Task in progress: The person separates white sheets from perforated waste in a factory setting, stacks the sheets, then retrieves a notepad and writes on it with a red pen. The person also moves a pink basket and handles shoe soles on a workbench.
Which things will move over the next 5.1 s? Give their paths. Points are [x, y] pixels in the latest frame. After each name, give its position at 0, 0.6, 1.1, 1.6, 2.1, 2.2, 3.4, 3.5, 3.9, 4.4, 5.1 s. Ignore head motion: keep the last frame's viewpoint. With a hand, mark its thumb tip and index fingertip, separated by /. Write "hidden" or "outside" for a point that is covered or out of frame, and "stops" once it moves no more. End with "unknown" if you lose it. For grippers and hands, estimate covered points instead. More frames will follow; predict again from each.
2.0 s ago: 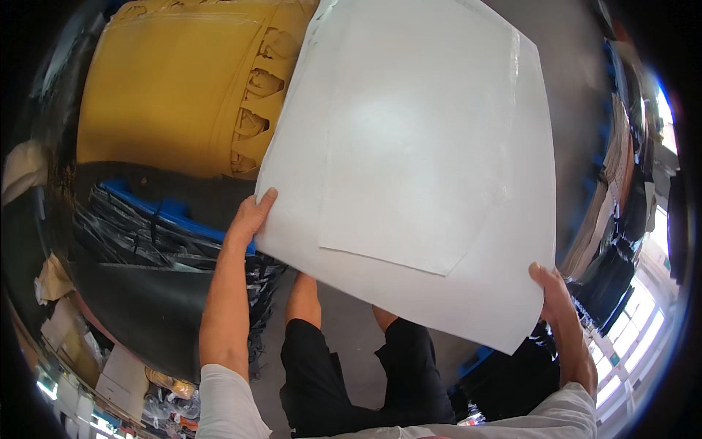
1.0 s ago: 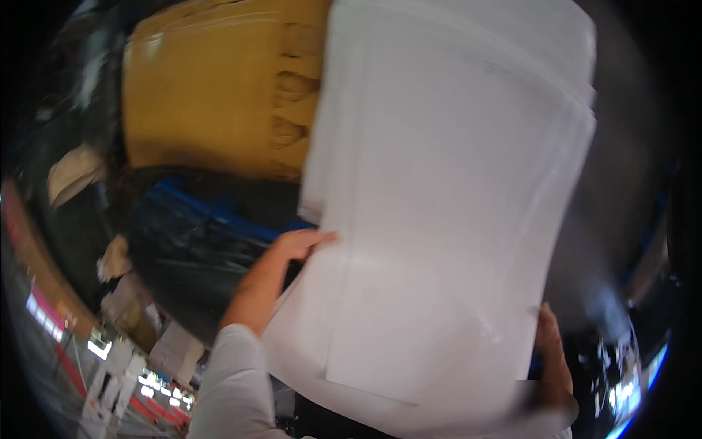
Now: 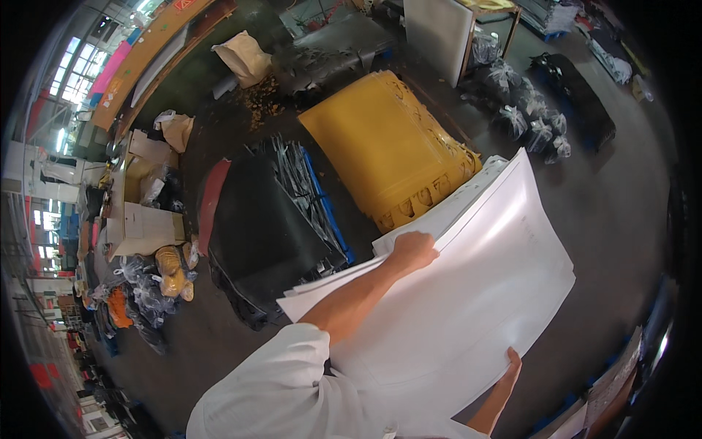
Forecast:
bundle of plain white sheets: [455, 307] [442, 279] [410, 208] [335, 56] [318, 57] stops
bundle of plain white sheets: hidden hidden hidden [478, 248] [478, 248] [478, 248] [478, 248] [478, 248] [453, 270] [489, 267] [464, 261]
left hand: [436, 254]/[422, 252] [420, 218]/[413, 216] [349, 107]/[345, 111] outside [249, 269]/[247, 273] [264, 256]/[263, 259] [334, 245]/[333, 251] [359, 249]/[356, 254] [409, 247]/[396, 233] [430, 262]/[430, 252] [387, 227]/[386, 231]
right hand: [512, 351]/[504, 346] [489, 319]/[485, 314] [443, 170]/[445, 179] [335, 56]/[336, 60] [410, 240]/[411, 240] [425, 240]/[426, 243] [428, 322]/[426, 325] [433, 324]/[430, 326] [465, 338]/[461, 349] [471, 340]/[460, 349] [490, 366]/[480, 367]

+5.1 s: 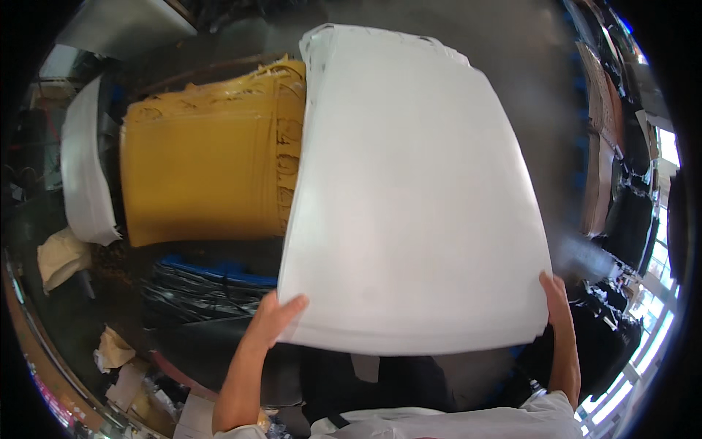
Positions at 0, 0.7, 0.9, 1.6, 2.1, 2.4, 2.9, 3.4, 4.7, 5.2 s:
bundle of plain white sheets: [411, 203] [403, 199] [414, 245] [399, 266] [181, 248] [52, 237] [84, 170] stops
partly perforated white sheet: hidden hidden hidden hidden hidden hidden hidden hidden [412, 209] [362, 191]
stack of perforated white sheets: [378, 35] [378, 35] [378, 35] [378, 35] [378, 35] [378, 35] [378, 35] [382, 182] [386, 173] [456, 196]
left hand: [304, 297]/[306, 287] [295, 266]/[297, 243] [275, 357]/[267, 300] [303, 290]/[300, 282] unknown
right hand: [542, 270]/[530, 274] [533, 261]/[523, 266] [565, 301]/[550, 302] [525, 290]/[515, 281] [382, 236]/[374, 214] [72, 205]/[83, 210] [357, 292]/[361, 293] [439, 252]/[449, 247] [424, 236]/[439, 233] [416, 251]/[410, 244]

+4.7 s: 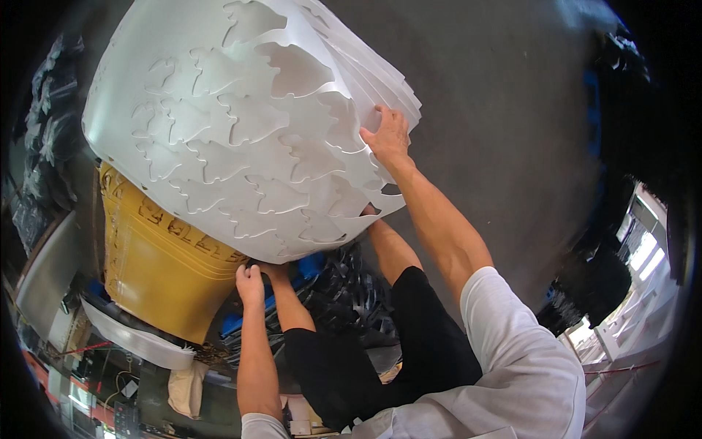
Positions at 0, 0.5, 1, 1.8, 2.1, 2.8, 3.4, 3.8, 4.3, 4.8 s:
single plain white sheet: hidden hidden [328, 153] hidden hidden hidden [481, 337] [451, 346] [435, 350] [454, 340]
partly perforated white sheet: [346, 99] [234, 183] [212, 188] [88, 194] [191, 114] [292, 160] stops
stack of perforated white sheets: [241, 132] [285, 92] [214, 123] stops
left hand: [255, 265]/[244, 265] [245, 299]/[232, 251] [201, 278]/[198, 263] unknown
right hand: [362, 133]/[380, 110] [274, 265]/[270, 248] [377, 166]/[363, 153] unknown

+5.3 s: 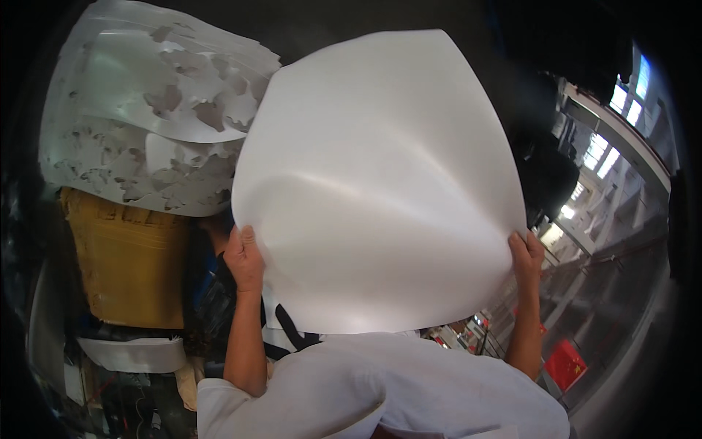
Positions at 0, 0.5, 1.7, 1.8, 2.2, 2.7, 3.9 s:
single plain white sheet: [378, 187] [340, 153] outside outside [120, 406] [128, 252] [133, 356]
left hand: [250, 226]/[249, 217] [198, 265]/[195, 245] outside outside outside [216, 409]/[205, 404] [231, 354]/[229, 348]
right hand: [516, 235]/[510, 230] [521, 206]/[516, 201] unknown

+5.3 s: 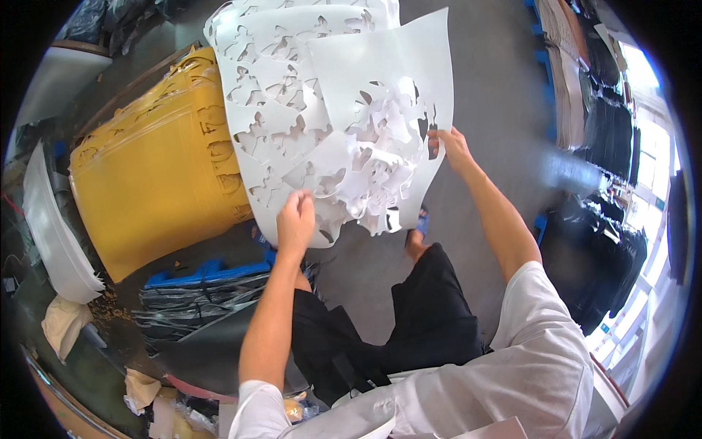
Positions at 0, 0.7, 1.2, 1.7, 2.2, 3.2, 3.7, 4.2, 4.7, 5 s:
partly perforated white sheet: [378, 126] [416, 114] [436, 165] [347, 79] [327, 81] [314, 83] [314, 103] [373, 72] outside outside
left hand: [308, 201]/[308, 198] [403, 119]/[395, 107] [386, 280]/[376, 267] [192, 154]/[171, 152] [458, 80]/[448, 85] [349, 37]/[349, 50] [389, 71]/[384, 79] outside unknown
right hand: [437, 131]/[434, 127] [446, 124]/[434, 132] [525, 185]/[513, 194] [466, 88]/[457, 101] [365, 22]/[359, 14] [369, 36]/[361, 35] [384, 45]/[382, 46] outside unknown

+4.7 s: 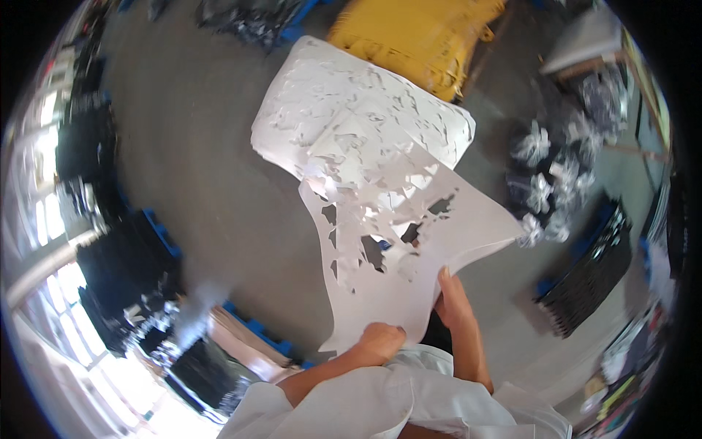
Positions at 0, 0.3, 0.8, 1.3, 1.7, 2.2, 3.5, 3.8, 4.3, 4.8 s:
partly perforated white sheet: [389, 230] [388, 245] [325, 163] [174, 175] [344, 118] [357, 143] [322, 134] [318, 127] [340, 132] [340, 132]
stack of perforated white sheets: [356, 110] [356, 110] [356, 110] [356, 110] [356, 110] [356, 110] [351, 130] [357, 132] [348, 141] [348, 141]
left hand: [393, 341]/[394, 335] [372, 354]/[379, 338] [232, 291]/[238, 291] [55, 327]/[59, 328] [388, 271]/[386, 266] [401, 325]/[408, 328] [416, 334]/[421, 330] [423, 334]/[426, 331] [400, 329]/[405, 325] [330, 334]/[334, 336]
right hand: [441, 271]/[429, 260] [444, 291]/[443, 275] [254, 83]/[262, 81] unknown

